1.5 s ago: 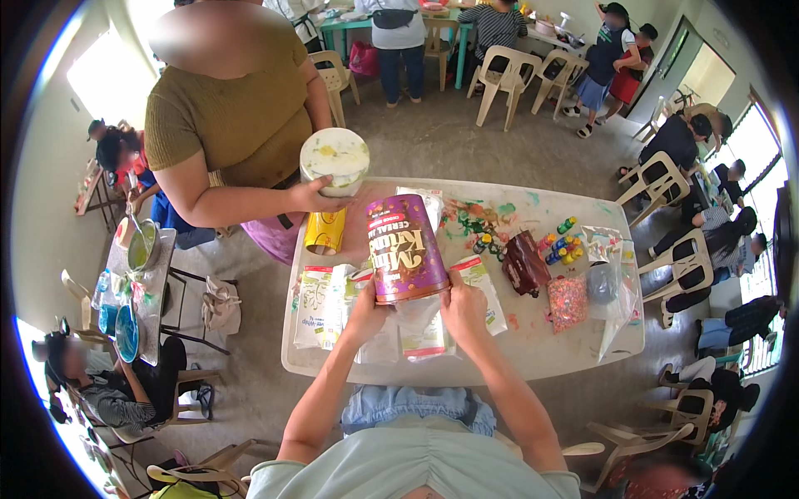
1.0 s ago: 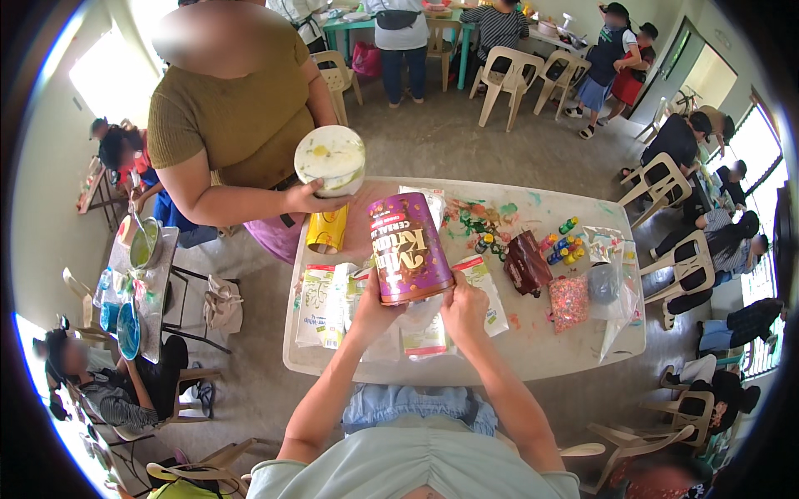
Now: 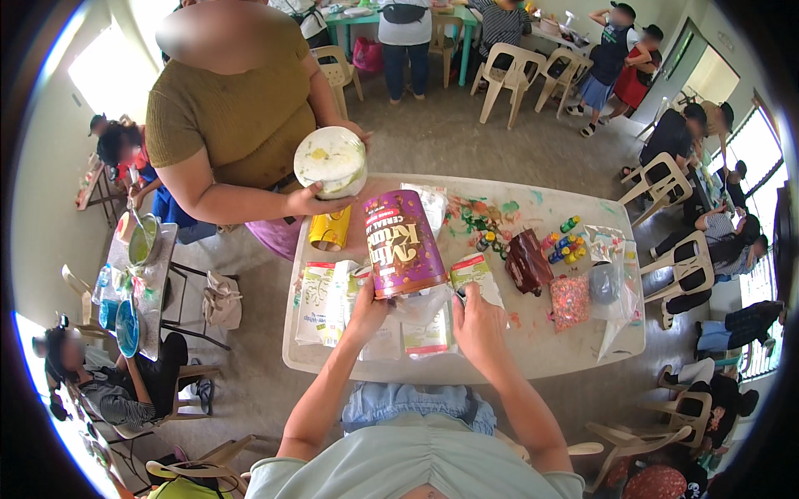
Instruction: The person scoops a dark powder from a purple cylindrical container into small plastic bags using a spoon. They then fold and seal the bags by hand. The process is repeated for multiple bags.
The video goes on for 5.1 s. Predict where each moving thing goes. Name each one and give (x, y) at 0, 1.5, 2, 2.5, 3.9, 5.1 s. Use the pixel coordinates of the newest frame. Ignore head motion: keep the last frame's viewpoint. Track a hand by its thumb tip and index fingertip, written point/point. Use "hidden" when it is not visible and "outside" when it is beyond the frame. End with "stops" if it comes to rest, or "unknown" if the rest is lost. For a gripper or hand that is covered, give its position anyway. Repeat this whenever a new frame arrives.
purple cylindrical container: (404, 243) (401, 237) (397, 240) (390, 239) (372, 229) (374, 226)
metal spoon: (457, 293) (437, 287) (432, 293) (423, 291) (405, 272) hidden
clear plastic bag: (421, 306) (416, 301) (414, 303) (405, 303) (393, 295) (373, 305)
left hand: (389, 285)/(395, 277) (386, 288)/(379, 263) (386, 290)/(380, 270) (376, 289)/(374, 270) (366, 280)/(368, 259) (366, 282)/(370, 259)
right hand: (457, 302)/(466, 296) (460, 318)/(446, 293) (457, 323)/(447, 303) (454, 325)/(439, 299) (434, 307)/(421, 283) (383, 262)/(383, 253)

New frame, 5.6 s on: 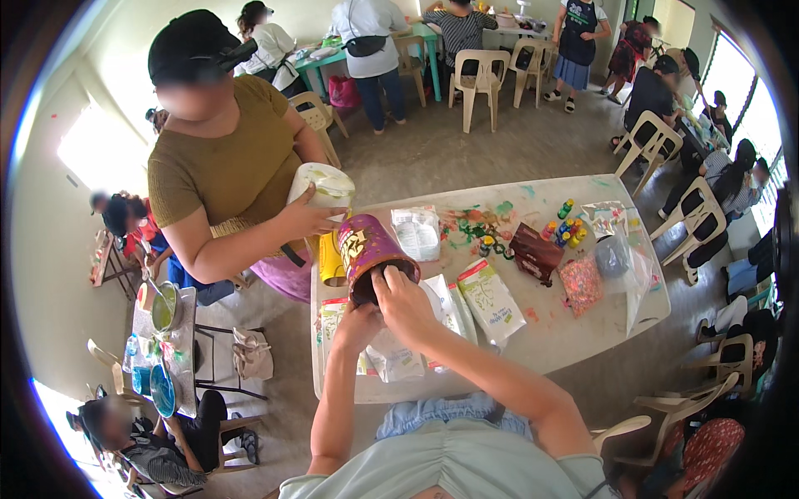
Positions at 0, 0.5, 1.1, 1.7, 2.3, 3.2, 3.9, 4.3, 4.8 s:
metal spoon: hidden hidden (394, 277) hidden hidden hidden (414, 282) (430, 279) (419, 292)
clear plastic bag: (387, 332) (384, 328) (385, 330) (385, 334) (385, 331) (394, 326) (405, 314) stops
right hand: (387, 298)/(379, 272) (394, 299)/(387, 272) (397, 294)/(390, 272) (385, 296)/(381, 279) (398, 295)/(390, 271) (414, 302)/(403, 276) (445, 317)/(431, 288) (437, 302)/(424, 278) (450, 319)/(436, 300)

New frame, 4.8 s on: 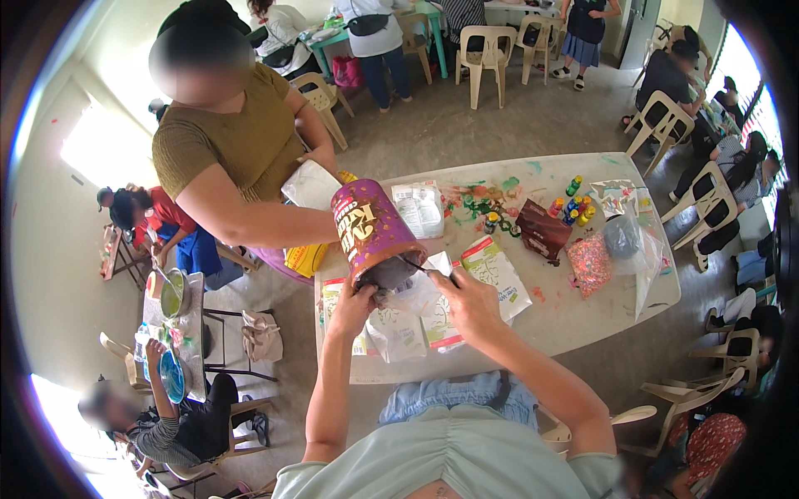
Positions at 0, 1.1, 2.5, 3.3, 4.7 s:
right hand: (450, 296)/(436, 276) (462, 285)/(456, 271) (455, 304)/(445, 278) (438, 287)/(426, 263) (457, 306)/(445, 287)

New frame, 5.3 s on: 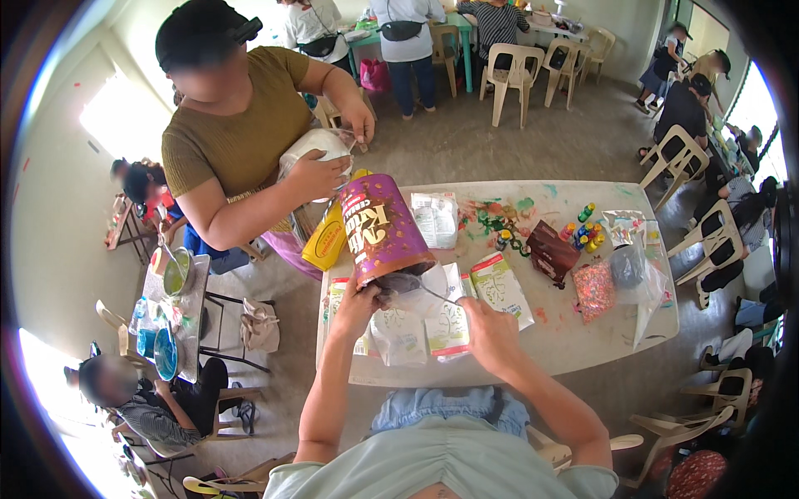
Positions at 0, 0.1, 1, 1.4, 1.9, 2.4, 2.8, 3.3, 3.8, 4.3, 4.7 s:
purple cylindrical container: (385, 230) (383, 228) (382, 225) (386, 224) (387, 223) (391, 223) (393, 220) stops
metal spoon: (433, 293) (436, 279) (432, 288) (436, 291) (441, 286) (446, 284) (447, 281) stops
left hand: (377, 284)/(368, 260) (377, 284)/(370, 260) (374, 283)/(366, 256) (376, 284)/(360, 250) (373, 282)/(359, 251) (375, 279)/(368, 254) (379, 272)/(362, 241) (377, 278)/(362, 242) (379, 277)/(367, 239) (379, 267)/(365, 237) (380, 263)/(366, 236)
right hand: (474, 321)/(464, 304) (471, 311)/(464, 292) (469, 315)/(461, 296) (465, 318)/(461, 301) (478, 311)/(469, 289) (484, 305)/(475, 287) (487, 304)/(476, 285) stops

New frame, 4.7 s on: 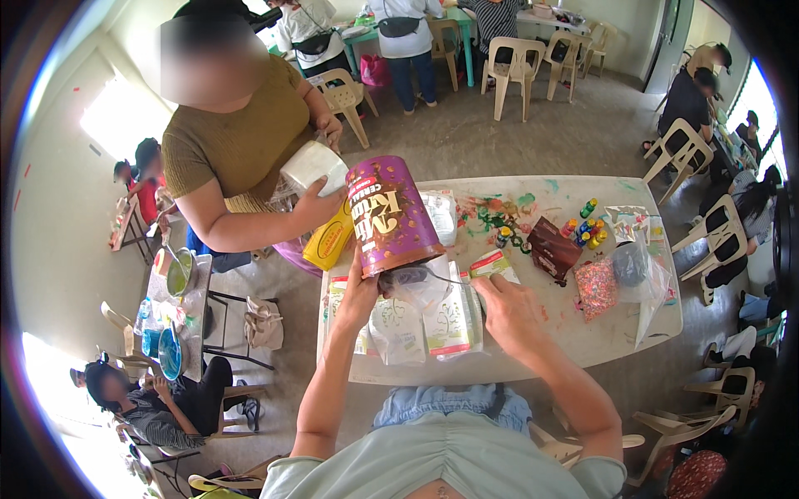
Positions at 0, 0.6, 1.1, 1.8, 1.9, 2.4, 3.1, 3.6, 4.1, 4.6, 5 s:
purple cylindrical container: (393, 215) (397, 212) (389, 214) (376, 219) (374, 220) (366, 227) (359, 232) (359, 232) (365, 233) (369, 246) (371, 249)
metal spoon: (449, 281) (451, 276) (472, 282) (455, 272) (460, 280) (458, 267) (461, 285) (457, 283) (437, 272) (405, 243) (405, 229)
clear plastic bag: (421, 284) (426, 282) (423, 282) (420, 277) (420, 279) (419, 287) (415, 291) (416, 292) (418, 292) (424, 304) (420, 312)
left hand: (377, 263)/(363, 235) (378, 266)/(364, 235) (378, 261)/(371, 244) (375, 265)/(365, 254) (372, 264)/(364, 252) (355, 256)/(374, 256) (348, 257)/(370, 260) (350, 258)/(371, 256) (355, 261)/(375, 260) (365, 268)/(381, 267) (363, 265)/(382, 269)
right hand: (487, 302)/(477, 286) (496, 303)/(485, 284) (496, 299)/(487, 288) (484, 295)/(476, 278) (485, 298)/(476, 282) (501, 298)/(494, 283) (496, 303)/(485, 290) (501, 306)/(491, 293) (477, 294)/(469, 279) (416, 241)/(424, 221) (405, 234)/(415, 221)

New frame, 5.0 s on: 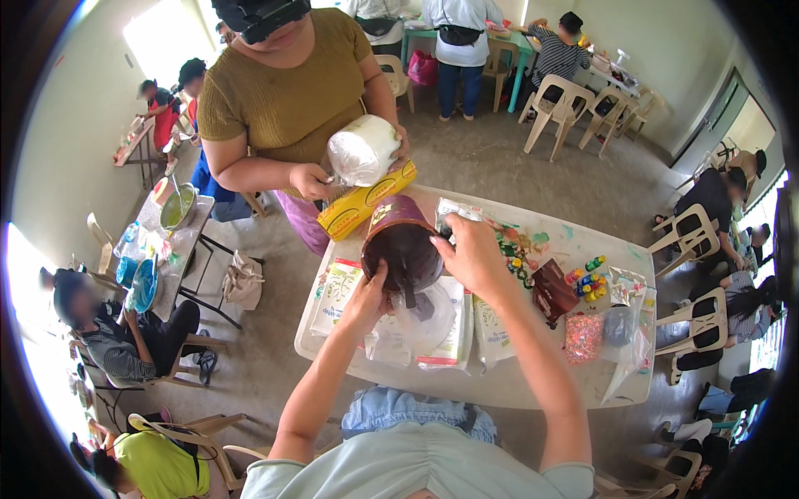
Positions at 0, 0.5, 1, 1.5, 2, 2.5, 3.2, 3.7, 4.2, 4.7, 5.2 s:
purple cylindrical container: (402, 243) (447, 221) (580, 334) (575, 359) stops
metal spoon: (438, 233) (491, 216) (594, 364) (572, 389) (590, 388) (488, 320) (477, 290) (512, 265) (512, 222) (508, 223) hidden
clear plastic bag: (423, 317) (410, 320) (395, 315) (385, 312) (396, 321) (419, 320) (417, 304) (446, 284) (458, 256) (459, 260) (480, 243)
left hand: (382, 256)/(397, 265) (390, 264)/(388, 260) (377, 268)/(372, 253) (361, 263)/(365, 240) (379, 270)/(380, 242) (394, 275)/(389, 248) (389, 297)/(370, 241) (383, 275)/(395, 241) (392, 255)/(405, 252) (391, 275)/(405, 249) (462, 233)/(454, 226)
right hand: (436, 239)/(449, 229) (487, 222)/(494, 218) (595, 364)/(590, 367) (569, 383)/(563, 384) (586, 385)/(589, 388) (490, 332)/(489, 314) (460, 300)/(461, 294) (503, 267)/(502, 257) (522, 219)/(521, 227) (516, 218)/(510, 222) (557, 220)/(544, 203)

